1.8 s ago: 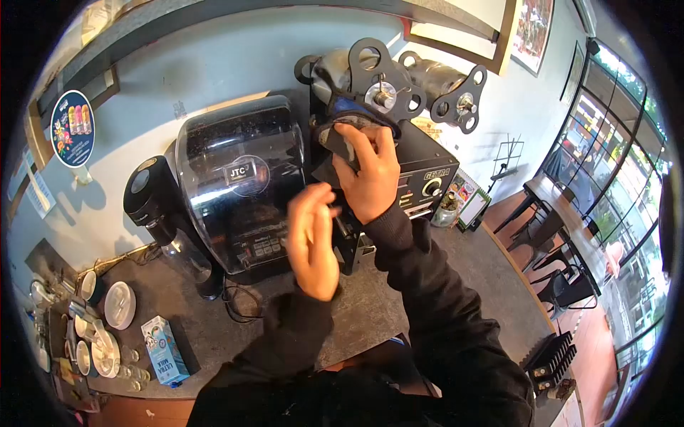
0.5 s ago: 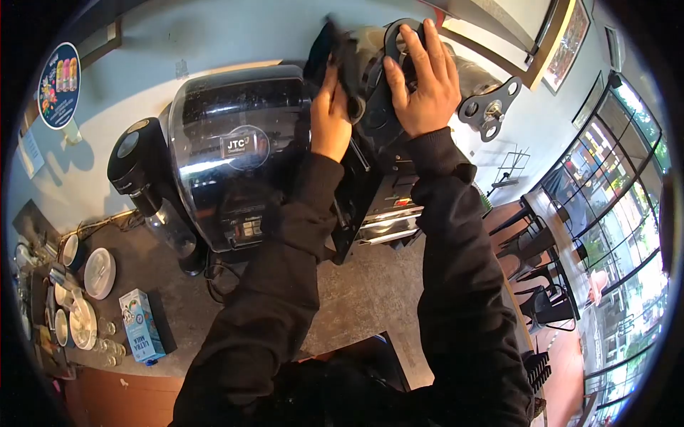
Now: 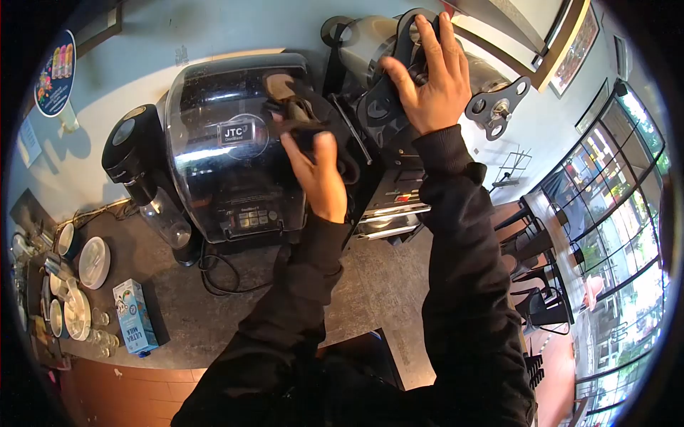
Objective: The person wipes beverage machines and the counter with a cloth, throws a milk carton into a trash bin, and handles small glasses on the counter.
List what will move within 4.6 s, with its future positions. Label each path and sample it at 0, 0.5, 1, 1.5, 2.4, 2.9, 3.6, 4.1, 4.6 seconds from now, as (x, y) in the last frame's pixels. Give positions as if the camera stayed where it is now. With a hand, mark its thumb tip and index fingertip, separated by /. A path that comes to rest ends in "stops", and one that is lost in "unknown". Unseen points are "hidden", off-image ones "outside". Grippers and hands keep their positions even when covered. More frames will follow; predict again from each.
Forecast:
grey and blue cleaning cloth: (305, 115) (338, 129) (335, 166) (330, 165) (334, 216) (342, 255) (325, 281) (278, 237) (206, 112)
left hand: (315, 137)/(288, 116) (345, 169)/(339, 135) (338, 197)/(341, 172) (328, 173)/(319, 165) (330, 221)/(333, 214) (341, 272)/(343, 256) (235, 272)/(233, 265) (156, 179)/(152, 161) (167, 141)/(162, 125)
right hand: (382, 57)/(417, 19) (375, 73)/(418, 14) (374, 74)/(412, 16) (373, 76)/(408, 17) (378, 72)/(413, 21) (384, 100)/(419, 52) (306, 305)/(311, 283) (287, 249)/(286, 229) (188, 145)/(187, 118)

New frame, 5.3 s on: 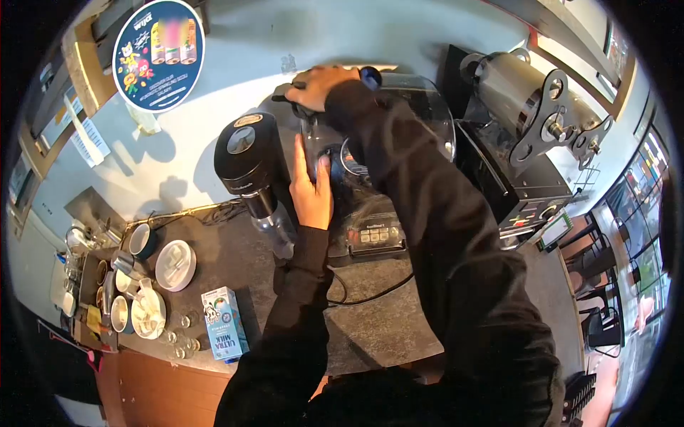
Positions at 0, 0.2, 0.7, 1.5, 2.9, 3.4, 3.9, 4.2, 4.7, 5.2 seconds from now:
grey and blue cleaning cloth: (321, 85) (326, 79) (410, 78) (438, 107) hidden (435, 214) (421, 149) (411, 126) (358, 161) (366, 229)
left hand: (318, 158)/(298, 137) (322, 157)/(298, 136) (314, 157)/(298, 136) (308, 158)/(295, 137) (328, 160)/(295, 139) (326, 161)/(293, 137) (317, 162)/(296, 140) (309, 164)/(298, 141) (291, 165)/(298, 144) (335, 186)/(298, 145)
right hand: (289, 95)/(301, 81) (305, 76)/(320, 67) (404, 80)/(413, 71) (407, 109)/(425, 93) (438, 145)/(422, 137) (423, 220)/(441, 209) (378, 161)/(397, 136) (372, 131)/(393, 103) (333, 188)/(336, 159) (351, 245)/(359, 225)

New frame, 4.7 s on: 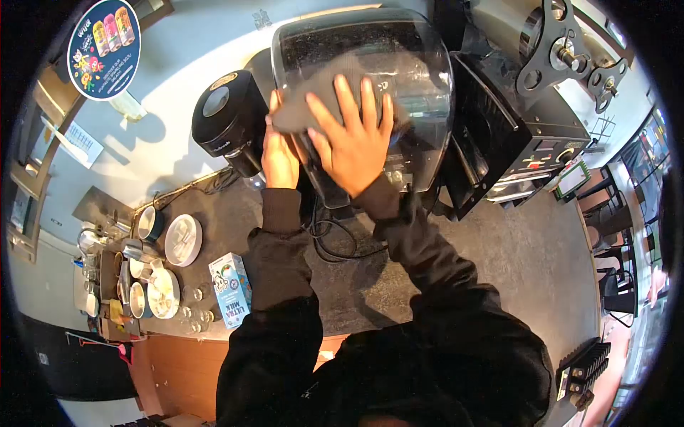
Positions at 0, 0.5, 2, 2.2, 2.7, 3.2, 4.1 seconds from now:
grey and blue cleaning cloth: (333, 98) (361, 174) (367, 203) (380, 202) (410, 216) (415, 241) (407, 243)
clear blender sound cover: (363, 105) (363, 105) (363, 105) (363, 105) (363, 105) (365, 110) (389, 105)
left hand: (267, 116)/(276, 94) (317, 131)/(275, 95) (327, 219)/(326, 211) (340, 216)/(341, 209) (364, 209)/(361, 197) (365, 215)/(362, 205) (355, 230)/(347, 222)
right hand: (314, 133)/(312, 100) (350, 194)/(355, 171) (356, 211)/(353, 194) (382, 212)/(367, 200) (412, 235)/(404, 223) (394, 253)/(399, 235) (456, 184)/(469, 169)

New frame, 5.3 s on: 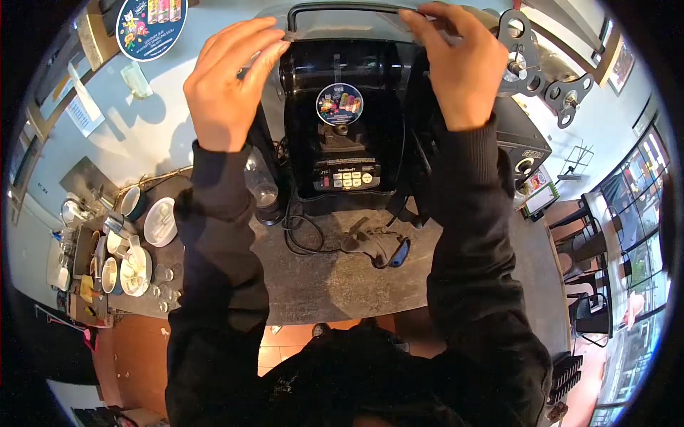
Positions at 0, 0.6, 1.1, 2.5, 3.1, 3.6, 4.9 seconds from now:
grey and blue cleaning cloth: (374, 243) (374, 243) (374, 243) (374, 243) (363, 237) (364, 177) (291, 60)
round blue promotional card: (340, 105) (339, 103) (341, 104) (334, 280) stops
left hand: (283, 48)/(281, 35) (314, 108)/(309, 105) (318, 106)/(315, 107) (312, 278)/(310, 281) (279, 180)/(276, 169) (210, 84)/(193, 57) (228, 52)/(243, 35)
right hand: (410, 21)/(422, 17) (359, 108)/(362, 104) (360, 107)/(362, 107) (355, 280)/(356, 282) (367, 254)/(368, 231) (369, 182)/(378, 161) (289, 56)/(299, 48)

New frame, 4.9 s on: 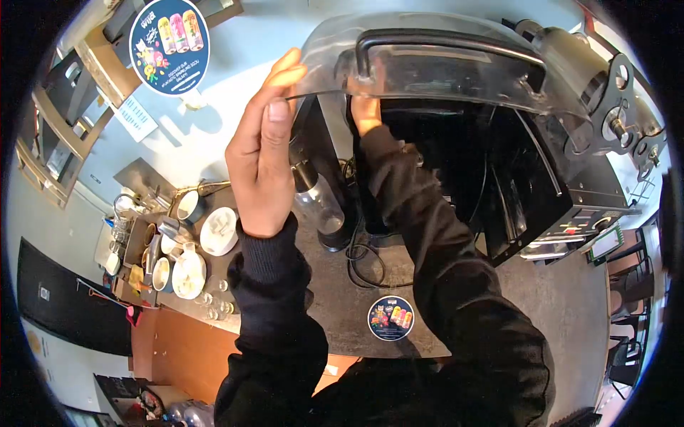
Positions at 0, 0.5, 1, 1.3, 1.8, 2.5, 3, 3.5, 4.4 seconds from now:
grey and blue cleaning cloth: (358, 77) (363, 112) (390, 79) (433, 81) (371, 105) (363, 169) (368, 163) (391, 154) (401, 169)
left hand: (270, 102)/(291, 69) (283, 101)/(300, 73) (284, 97)/(302, 75) (281, 101)/(299, 70) (282, 104)/(297, 70) (277, 102)/(292, 68) (277, 101)/(296, 68) (275, 92)/(300, 72) (279, 89)/(305, 76)
right hand: (356, 75)/(367, 64) (365, 110)/(368, 104) (384, 88)/(383, 65) (416, 76)/(436, 59) (368, 107)/(369, 89) (362, 160)/(364, 147) (364, 165)/(369, 156) (378, 165)/(381, 154) (371, 187)/(376, 175)

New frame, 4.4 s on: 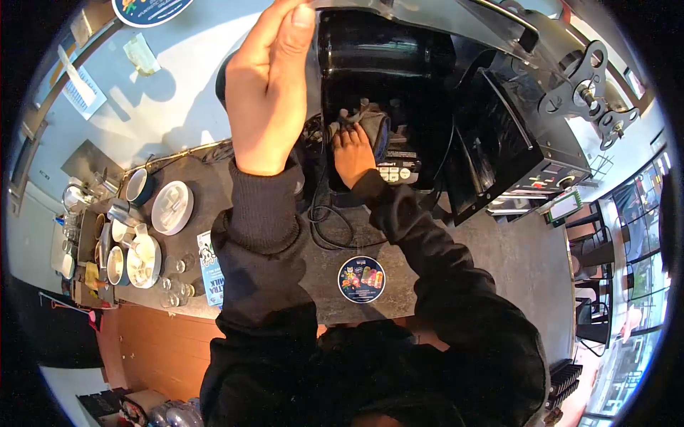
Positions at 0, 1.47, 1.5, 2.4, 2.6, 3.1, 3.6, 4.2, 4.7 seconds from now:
grey and blue cleaning cloth: (363, 128) (412, 126) (414, 130) (380, 114) (382, 124) (470, 49) (441, 100) (436, 181) (387, 179)
left hand: outside (287, 9)/outside (284, 11)/outside (325, 117)/(316, 106) stops
right hand: (336, 144)/(340, 132) (402, 130)/(413, 127) (404, 136)/(414, 134) (367, 120)/(371, 105) (383, 130)/(385, 116) (442, 47)/(442, 26) (427, 108)/(430, 90) (426, 191)/(429, 182) (384, 200)/(382, 180)

